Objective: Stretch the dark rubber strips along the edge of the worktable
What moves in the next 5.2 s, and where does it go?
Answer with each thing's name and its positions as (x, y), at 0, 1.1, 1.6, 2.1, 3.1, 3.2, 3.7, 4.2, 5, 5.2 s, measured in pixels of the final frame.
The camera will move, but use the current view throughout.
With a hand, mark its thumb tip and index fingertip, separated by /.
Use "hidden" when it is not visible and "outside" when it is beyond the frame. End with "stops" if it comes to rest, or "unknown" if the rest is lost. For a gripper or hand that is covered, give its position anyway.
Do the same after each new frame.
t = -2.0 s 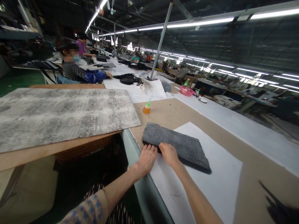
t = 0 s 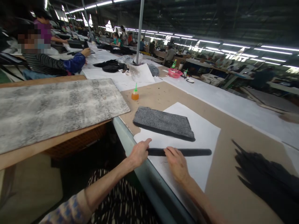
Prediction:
dark rubber strip: (176, 152) (175, 152) (176, 151) (180, 155) (168, 152) (168, 151) (163, 152) (147, 155) (131, 159) (132, 159)
left hand: (143, 152)/(151, 141) (142, 154)/(145, 152) (142, 152)/(146, 152) (137, 150)/(144, 150) (137, 146)/(135, 154) (138, 147)/(136, 154) (133, 150)/(132, 156) (125, 154)/(123, 159) (118, 159)/(115, 163) (113, 158)/(111, 163)
right hand: (169, 154)/(163, 150) (155, 152)/(151, 150) (154, 152)/(149, 148) (160, 154)/(154, 150) (146, 153)/(141, 150) (147, 153)/(142, 150) (161, 153)/(156, 151) (149, 154)/(145, 154) stops

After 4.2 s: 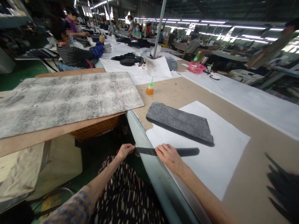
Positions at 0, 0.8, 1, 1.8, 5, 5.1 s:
dark rubber strip: (159, 152) (142, 153) (143, 153) (150, 154) hidden hidden
left hand: (136, 146)/(135, 151) (129, 150)/(127, 154) (125, 148)/(123, 153) (151, 150)/(149, 155) (152, 141)/(155, 142) (151, 140)/(155, 141)
right hand: (162, 152)/(157, 151) (161, 152)/(157, 151) (161, 151)/(157, 151) (173, 154)/(168, 152) unknown

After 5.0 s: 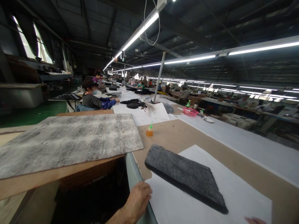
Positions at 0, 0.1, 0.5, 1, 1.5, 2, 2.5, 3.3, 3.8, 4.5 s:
dark rubber strip: hidden hidden hidden (178, 185) (180, 185) (278, 207) (246, 213) (197, 223) (198, 218) (200, 223)
left hand: (149, 197)/(153, 199) (149, 195)/(153, 197) (148, 196)/(149, 201) (154, 198)/(158, 199) (157, 184)/(160, 179) (162, 186)/(169, 177) (164, 183)/(172, 177) (155, 211)/(164, 199) (156, 198)/(165, 191) (155, 202)/(157, 204)

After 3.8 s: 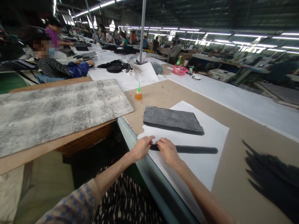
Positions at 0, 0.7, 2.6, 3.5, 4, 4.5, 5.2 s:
dark rubber strip: (181, 149) (182, 151) (161, 154) (151, 158) (140, 159) (140, 157) (132, 160)
left hand: (148, 145)/(155, 139) (148, 147)/(149, 148) (140, 149)/(138, 154) (127, 155)/(125, 160) (123, 154)/(123, 159) (142, 156)/(142, 160) (129, 159)/(129, 163)

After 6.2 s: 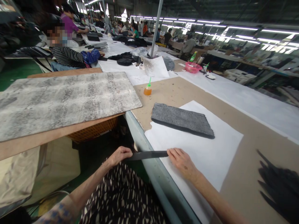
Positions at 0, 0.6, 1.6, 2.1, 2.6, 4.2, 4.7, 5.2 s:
dark rubber strip: (136, 156) (135, 160) outside outside hidden hidden hidden hidden
dark rubber strip: hidden hidden hidden hidden hidden (179, 121) (220, 127) outside
right hand: (174, 156)/(167, 152) (183, 151)/(174, 146) outside outside (267, 177)/(259, 171) (183, 117)/(181, 118) unknown

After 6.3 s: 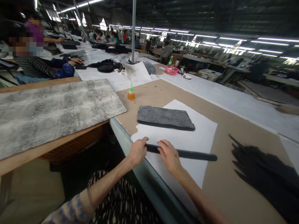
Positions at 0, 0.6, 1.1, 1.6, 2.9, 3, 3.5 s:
dark rubber strip: (178, 153) (178, 154) (177, 154) (176, 153) (167, 154) (164, 154) (153, 155)
left hand: (144, 148)/(149, 140) (142, 145)/(145, 147) (142, 149)/(143, 150) (140, 153)/(144, 152) (133, 150)/(133, 156) (132, 150)/(132, 156) (123, 155)/(122, 160)
right hand: (162, 148)/(157, 144) (152, 146)/(149, 148) (151, 149)/(149, 150) (152, 152)/(147, 148) (147, 154)/(143, 153) (150, 153)/(145, 153) (157, 155)/(152, 154)

